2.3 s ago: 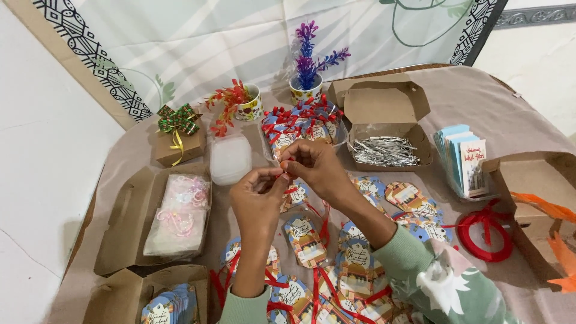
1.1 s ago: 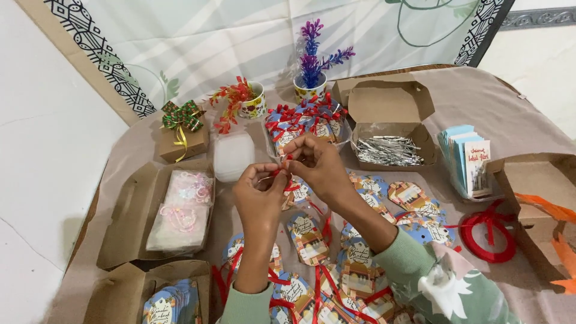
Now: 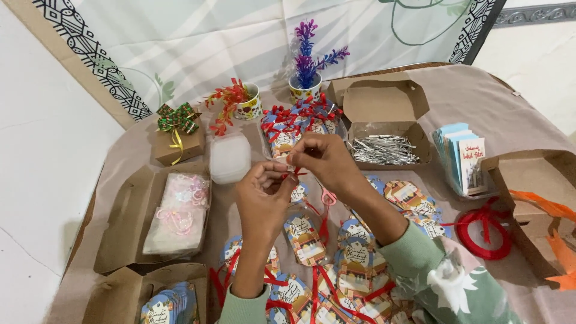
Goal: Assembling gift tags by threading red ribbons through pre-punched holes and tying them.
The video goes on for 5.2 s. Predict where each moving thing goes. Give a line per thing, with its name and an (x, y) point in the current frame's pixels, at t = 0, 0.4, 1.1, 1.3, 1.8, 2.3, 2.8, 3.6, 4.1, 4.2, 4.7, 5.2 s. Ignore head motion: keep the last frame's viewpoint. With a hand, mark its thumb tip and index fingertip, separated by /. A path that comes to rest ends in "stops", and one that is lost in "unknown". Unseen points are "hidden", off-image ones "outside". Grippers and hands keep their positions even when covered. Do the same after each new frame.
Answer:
red ribbon bow with silver twist tie: (292, 174) (288, 167) (293, 172) (291, 172) (286, 171) (279, 165) (279, 166) (295, 175) (298, 179) (298, 179) (289, 173) (281, 170)
left hand: (293, 176)/(287, 168) (288, 171)/(279, 163) (296, 181)/(286, 170) (295, 181)/(286, 170) (265, 161)/(276, 161) (284, 169)/(276, 160) (291, 170)/(279, 157) (296, 178)/(279, 159) (298, 182)/(284, 163) (298, 183)/(284, 163) (294, 175)/(278, 160) (287, 171)/(275, 162)
right hand: (287, 156)/(287, 162) (299, 141)/(284, 154) (293, 170)/(286, 173) (291, 169)/(288, 173) (290, 162)/(289, 163) (292, 159)/(288, 161) (288, 160)/(287, 166) (295, 158)/(287, 157) (295, 168)/(286, 172) (296, 168)/(288, 174) (283, 163)/(284, 171) (283, 157)/(278, 166)

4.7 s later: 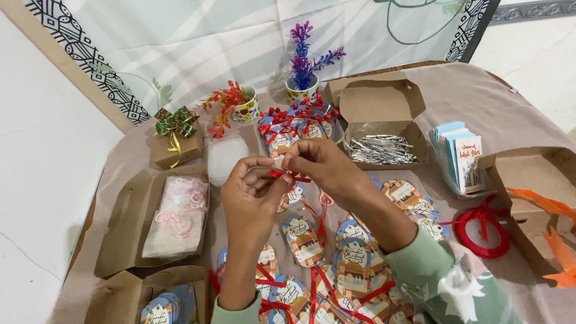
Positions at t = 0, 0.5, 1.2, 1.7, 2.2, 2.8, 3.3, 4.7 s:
red ribbon bow with silver twist tie: (285, 176) (278, 173) (300, 150) (303, 154) (284, 180) (286, 173) (280, 178) (277, 172)
blue and brown printed gift tag: (302, 240) (302, 240) (302, 240) (309, 248) (272, 181) stops
left hand: (290, 178)/(274, 162) (283, 173)/(271, 165) (294, 192)/(281, 178) (299, 241)/(289, 203) (260, 178)/(261, 164) (263, 172)/(261, 159) (268, 172)/(264, 161) (267, 170)/(270, 159)
right hand: (279, 165)/(280, 174) (279, 159)/(275, 169) (305, 138)/(304, 143) (304, 137)/(306, 150) (286, 168)/(286, 170) (286, 156)/(282, 162) (283, 165)/(281, 169) (287, 172)/(281, 159)

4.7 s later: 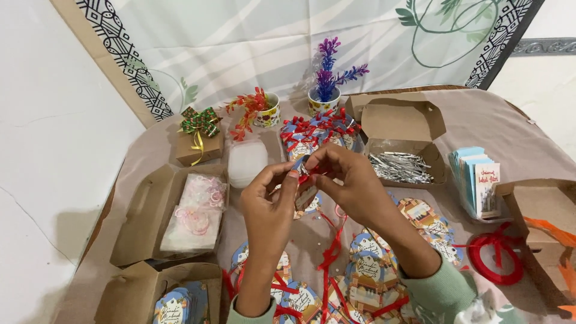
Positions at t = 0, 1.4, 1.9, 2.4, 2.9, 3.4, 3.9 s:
left hand: (294, 176)/(298, 166) (304, 175)/(304, 165) (301, 175)/(302, 167) (304, 181)/(304, 169) (312, 183)/(310, 165) (300, 183)/(306, 169) (300, 176)/(301, 167)
right hand: (312, 181)/(306, 167) (309, 171)/(315, 157) (303, 177)/(304, 162) (311, 178)/(308, 170) (312, 172)/(311, 172) (309, 173)/(308, 171) (308, 174)/(303, 167)

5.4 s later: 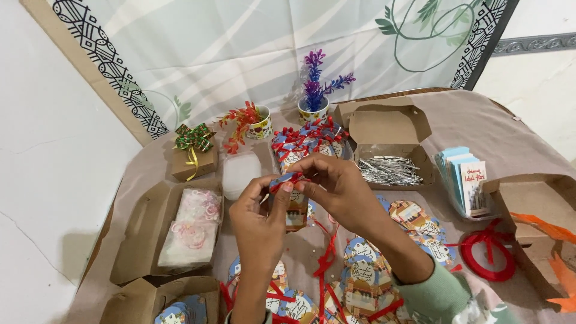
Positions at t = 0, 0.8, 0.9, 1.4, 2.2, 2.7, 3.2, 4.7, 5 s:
red ribbon bow with silver twist tie: (288, 183) (289, 179) (288, 179) (291, 182) (278, 177) (274, 178) (274, 178) (280, 180) (285, 174)
left hand: (288, 183)/(290, 182) (284, 182)/(285, 178) (284, 183)/(285, 180) (287, 184)/(288, 181) (273, 181)/(273, 179) (272, 182)/(269, 187) (271, 181)/(269, 178) (280, 184)/(259, 175) (287, 186)/(257, 160)

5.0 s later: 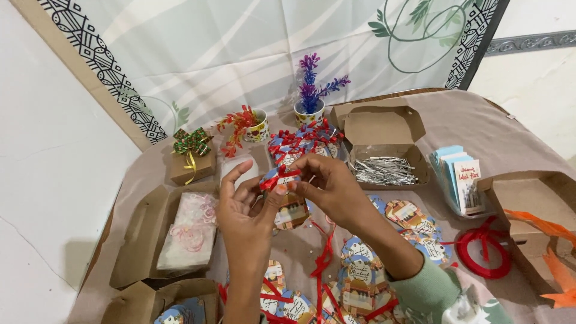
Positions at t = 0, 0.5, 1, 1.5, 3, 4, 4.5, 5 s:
red ribbon bow with silver twist tie: (280, 176) (295, 155) (337, 123) (308, 140) hidden hidden hidden (311, 134)
blue and brown printed gift tag: (287, 201) (298, 176) (333, 142) (306, 155) hidden hidden (315, 153) (311, 152)
left hand: (282, 187)/(252, 162) (271, 191)/(252, 167) (324, 211)/(324, 206) stops
right hand: (287, 182)/(289, 180) (311, 167)/(305, 158) (351, 132)/(349, 132) (321, 149)/(317, 145) (277, 168)/(290, 179) (320, 166)/(313, 141) (329, 139)/(322, 144) (322, 139)/(314, 129)

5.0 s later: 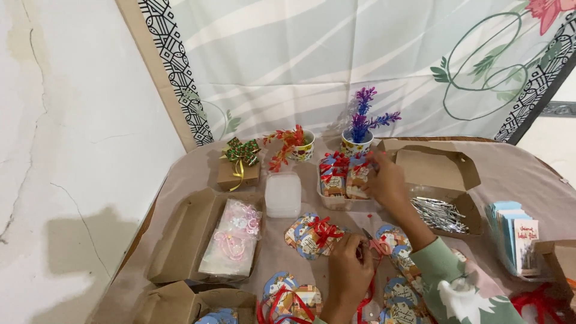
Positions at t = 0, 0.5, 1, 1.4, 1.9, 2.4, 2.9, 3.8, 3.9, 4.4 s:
blue and brown printed gift tag: (358, 181) (353, 184) (356, 183) (357, 182) (352, 183) (355, 183) (373, 175) (356, 181) stops
right hand: (372, 170)/(365, 159) (344, 192)/(349, 164) (357, 187)/(358, 169) (355, 183)/(366, 164) (354, 189)/(352, 165) (356, 190)/(358, 172) (375, 159)/(379, 156) (356, 186)/(363, 172) (355, 187)/(362, 171) (366, 177)/(366, 166)

